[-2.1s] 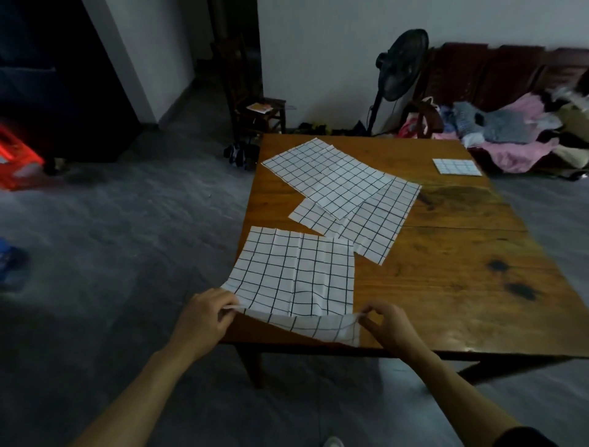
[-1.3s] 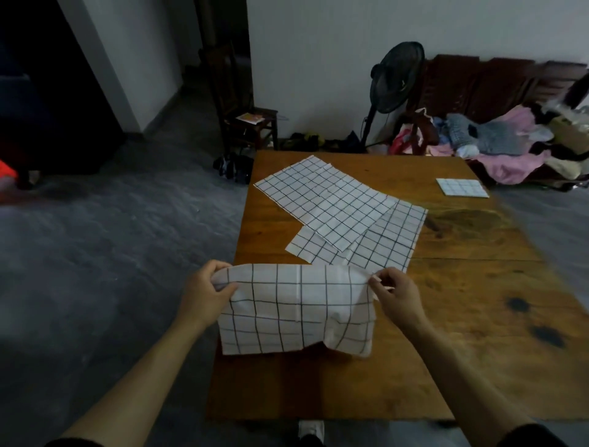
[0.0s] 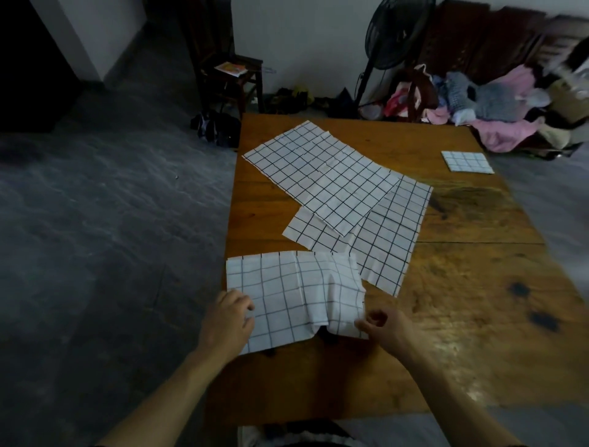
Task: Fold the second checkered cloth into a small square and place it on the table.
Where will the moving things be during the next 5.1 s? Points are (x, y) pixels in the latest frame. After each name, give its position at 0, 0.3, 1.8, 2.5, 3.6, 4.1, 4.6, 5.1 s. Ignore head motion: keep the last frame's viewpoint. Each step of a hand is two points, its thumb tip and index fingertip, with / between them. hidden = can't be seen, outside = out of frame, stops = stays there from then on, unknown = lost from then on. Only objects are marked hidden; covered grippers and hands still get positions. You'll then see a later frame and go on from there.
white checkered cloth: (294, 299) (294, 296) (306, 298) (304, 297) (303, 298) (305, 299) (319, 299) (338, 316)
left hand: (257, 314)/(256, 303) (269, 351)/(268, 331) (262, 339)/(266, 319) (281, 365)/(289, 344) (252, 340)/(254, 335) (251, 337)/(257, 328) (304, 332)/(298, 332) (277, 335)/(279, 333)
right hand: (356, 323)/(365, 321) (357, 346)/(360, 340) (382, 331)/(387, 344) (308, 361)/(300, 342) (349, 351)/(350, 325) (339, 348)/(340, 324) (307, 340)/(302, 324) (348, 350)/(343, 341)

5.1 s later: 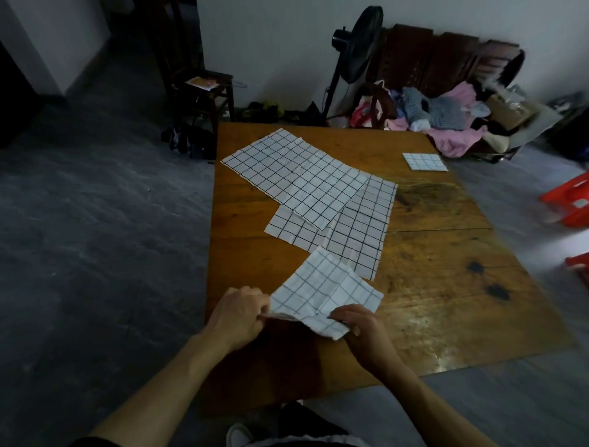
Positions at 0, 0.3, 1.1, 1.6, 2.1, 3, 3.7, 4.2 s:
white checkered cloth: (322, 295) (329, 308) (416, 337) (375, 336) (326, 300) (314, 317) (306, 318) (308, 316)
left hand: (267, 318)/(270, 314) (298, 330)/(296, 328) (376, 327)/(362, 314) (329, 278)/(321, 273) (297, 249)/(294, 247) (282, 331)/(293, 329) (301, 315)/(296, 279) (285, 311)/(274, 282)
right hand: (334, 325)/(328, 318) (363, 340)/(359, 342) (460, 320)/(444, 322) (409, 290)/(403, 292) (362, 271)/(361, 267) (353, 299)/(344, 292) (307, 307)/(296, 279) (330, 297)/(326, 269)

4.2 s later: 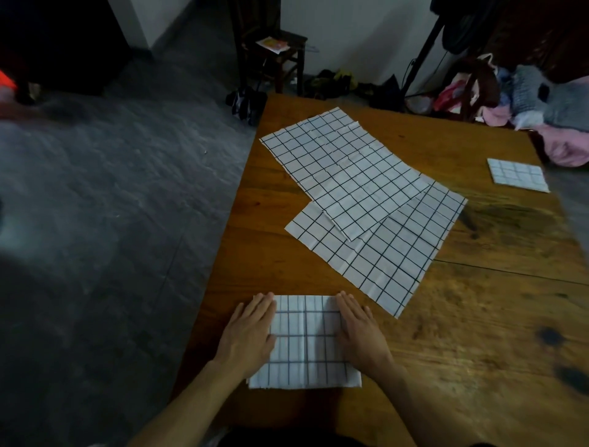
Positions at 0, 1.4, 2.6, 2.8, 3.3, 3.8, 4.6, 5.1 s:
white checkered cloth: (305, 341) (302, 344) (321, 328) (318, 333) (316, 337) (313, 335) (310, 336) (307, 336)
left hand: (279, 329)/(275, 293) (283, 311)/(287, 281) (291, 302)/(288, 282) (287, 305)/(286, 301) (278, 333)/(285, 323) (301, 336)/(304, 300) (288, 343)/(287, 308) (291, 331)/(296, 309)
right hand: (337, 325)/(341, 291) (343, 302)/(342, 296) (351, 298)/(351, 298) (354, 314)/(351, 311) (344, 348)/(347, 328) (328, 342)/(335, 303) (333, 340)/(335, 305) (324, 330)/(320, 305)

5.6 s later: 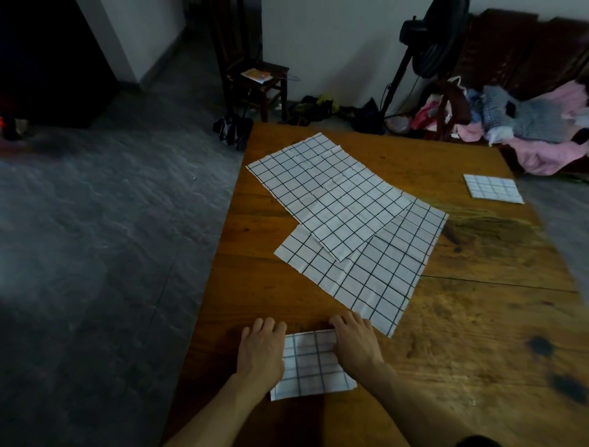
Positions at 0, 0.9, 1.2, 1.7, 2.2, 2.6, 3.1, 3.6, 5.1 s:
white checkered cloth: (310, 364) (310, 327) (310, 320) (298, 314) (322, 309) (372, 360) outside outside outside
left hand: (285, 355)/(286, 321) (282, 315)/(283, 313) (281, 306)/(282, 307) (292, 295)/(292, 294) (293, 281)/(292, 281) (375, 340)/(364, 337) outside outside outside
right hand: (335, 341)/(328, 320) (340, 313)/(340, 313) (340, 317)/(343, 315) (297, 295)/(295, 291) (375, 317)/(371, 314) (414, 372)/(415, 362) outside outside outside

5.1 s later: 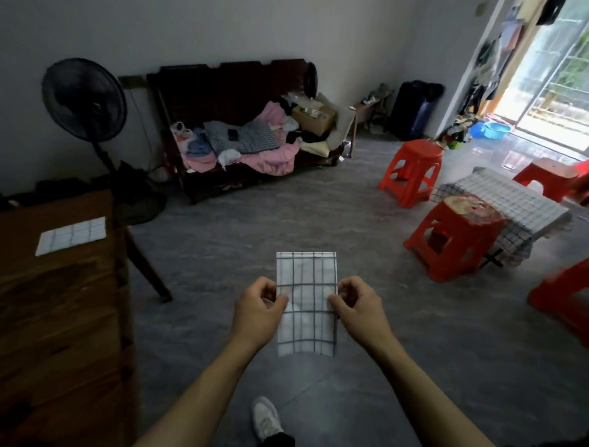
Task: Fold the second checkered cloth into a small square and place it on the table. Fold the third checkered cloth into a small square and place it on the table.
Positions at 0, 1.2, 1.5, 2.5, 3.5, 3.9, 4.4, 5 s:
white checkered cloth: (306, 303) (170, 189) (139, 207) (67, 260) (52, 274) stops
left hand: (287, 293)/(279, 299) (155, 187)/(154, 188) (123, 206)/(125, 207) (49, 269)/(41, 268) (40, 269)/(33, 272) (54, 285)/(50, 287) (107, 368)/(83, 397) outside
right hand: (331, 297)/(336, 296) (178, 171)/(178, 169) (144, 187)/(141, 184) (61, 239)/(53, 238) (37, 242)/(35, 243) (48, 255)/(40, 257) (64, 324)/(41, 336) outside

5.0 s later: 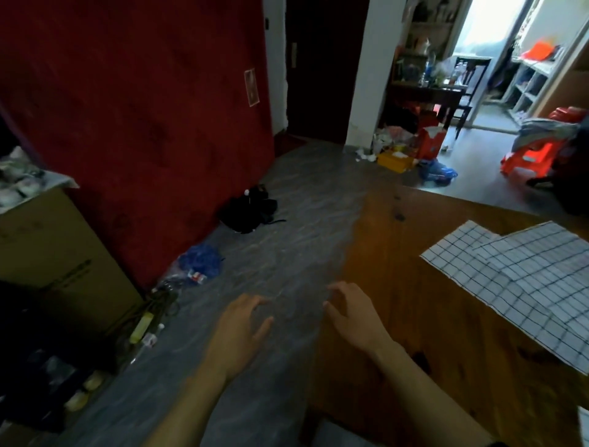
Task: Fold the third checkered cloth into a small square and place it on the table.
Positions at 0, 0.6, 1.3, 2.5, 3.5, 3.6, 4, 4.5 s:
left hand: (273, 319)/(269, 305) (234, 217)/(237, 210) (277, 166)/(279, 163) (366, 126)/(370, 124) (475, 135)/(480, 136) (485, 136)/(491, 137) (512, 147)/(518, 148) (580, 171)/(587, 174)
right hand: (324, 303)/(327, 288) (280, 222)/(283, 216) (305, 166)/(312, 164) (382, 133)/(389, 134) (478, 135)/(483, 133) (486, 134)/(490, 135) (511, 156)/(515, 158) (571, 187)/(580, 194)

